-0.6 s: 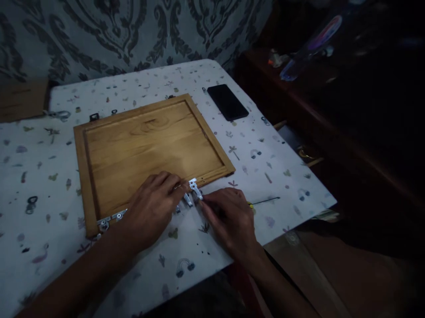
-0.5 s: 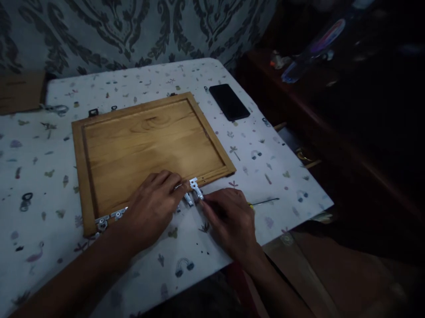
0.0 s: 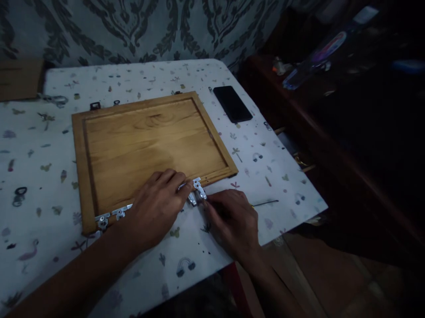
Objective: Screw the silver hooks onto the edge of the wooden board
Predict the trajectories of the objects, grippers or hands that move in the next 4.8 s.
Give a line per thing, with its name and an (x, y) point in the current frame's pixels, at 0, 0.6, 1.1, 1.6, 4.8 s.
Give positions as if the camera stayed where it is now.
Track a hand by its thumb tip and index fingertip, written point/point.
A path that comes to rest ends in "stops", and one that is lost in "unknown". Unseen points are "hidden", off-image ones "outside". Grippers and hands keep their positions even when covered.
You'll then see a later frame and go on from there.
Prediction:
yellow and black screwdriver: (256, 205) (256, 205) (256, 205) (256, 205) (218, 188)
right hand: (206, 201)/(205, 203) (205, 200)/(205, 205) (206, 200)/(206, 205) (205, 201)/(206, 205) (290, 164)/(264, 212)

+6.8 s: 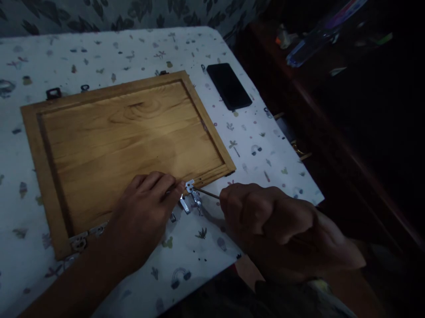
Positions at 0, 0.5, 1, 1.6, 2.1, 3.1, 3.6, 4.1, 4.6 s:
yellow and black screwdriver: hidden (216, 195) (214, 196) (214, 201) (245, 225) (220, 219) (226, 220) (234, 209) (213, 202)
left hand: (169, 195)/(186, 186) (163, 196)/(187, 185) (167, 197)/(185, 188) (186, 208)/(187, 187) (184, 207)/(185, 190) (186, 206)/(187, 187) stops

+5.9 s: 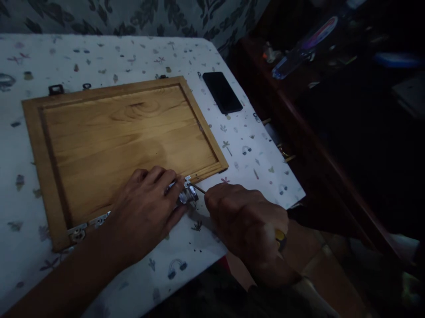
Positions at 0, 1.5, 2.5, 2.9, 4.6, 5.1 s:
yellow and black screwdriver: (242, 213) (244, 210) (247, 217) (254, 221) (271, 219) (272, 218)
left hand: (184, 199)/(183, 182) outside outside outside unknown
right hand: (241, 216)/(253, 240) (215, 199)/(219, 211) (220, 205)/(220, 217) (234, 210)/(226, 217) (252, 202)/(235, 219) (254, 204)/(235, 218)

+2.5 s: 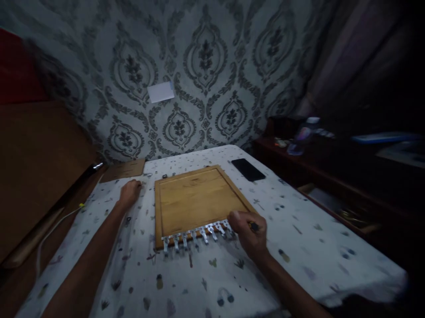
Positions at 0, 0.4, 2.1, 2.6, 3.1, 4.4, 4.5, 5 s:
yellow and black screwdriver: (252, 226) (255, 228) (259, 223) stops
right hand: (232, 212)/(243, 234) (236, 211)/(246, 233) (241, 207)/(250, 233) stops

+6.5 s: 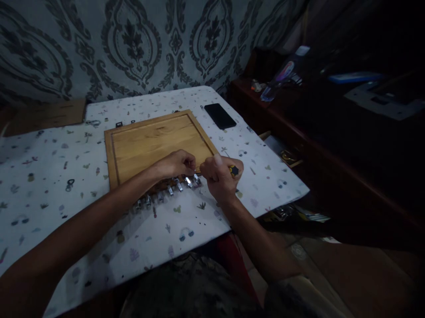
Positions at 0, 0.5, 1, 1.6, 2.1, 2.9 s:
left hand: (193, 175)/(193, 173) (192, 174)/(194, 173) (193, 174)/(195, 175) (171, 159)/(171, 161) (98, 138)/(94, 135) (85, 138)/(78, 133)

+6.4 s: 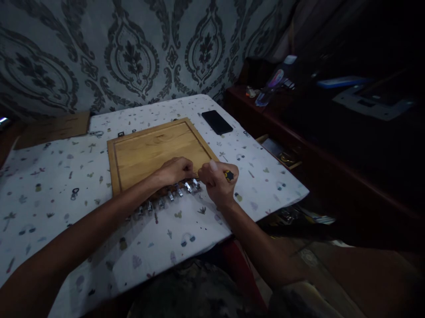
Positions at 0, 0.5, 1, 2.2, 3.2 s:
yellow and black screwdriver: (227, 175) (227, 175) (226, 175) (226, 175) (234, 169)
right hand: (210, 160)/(217, 184) (210, 161)/(217, 184) (209, 160)/(215, 184) (208, 160)/(216, 184) (218, 150)/(222, 181)

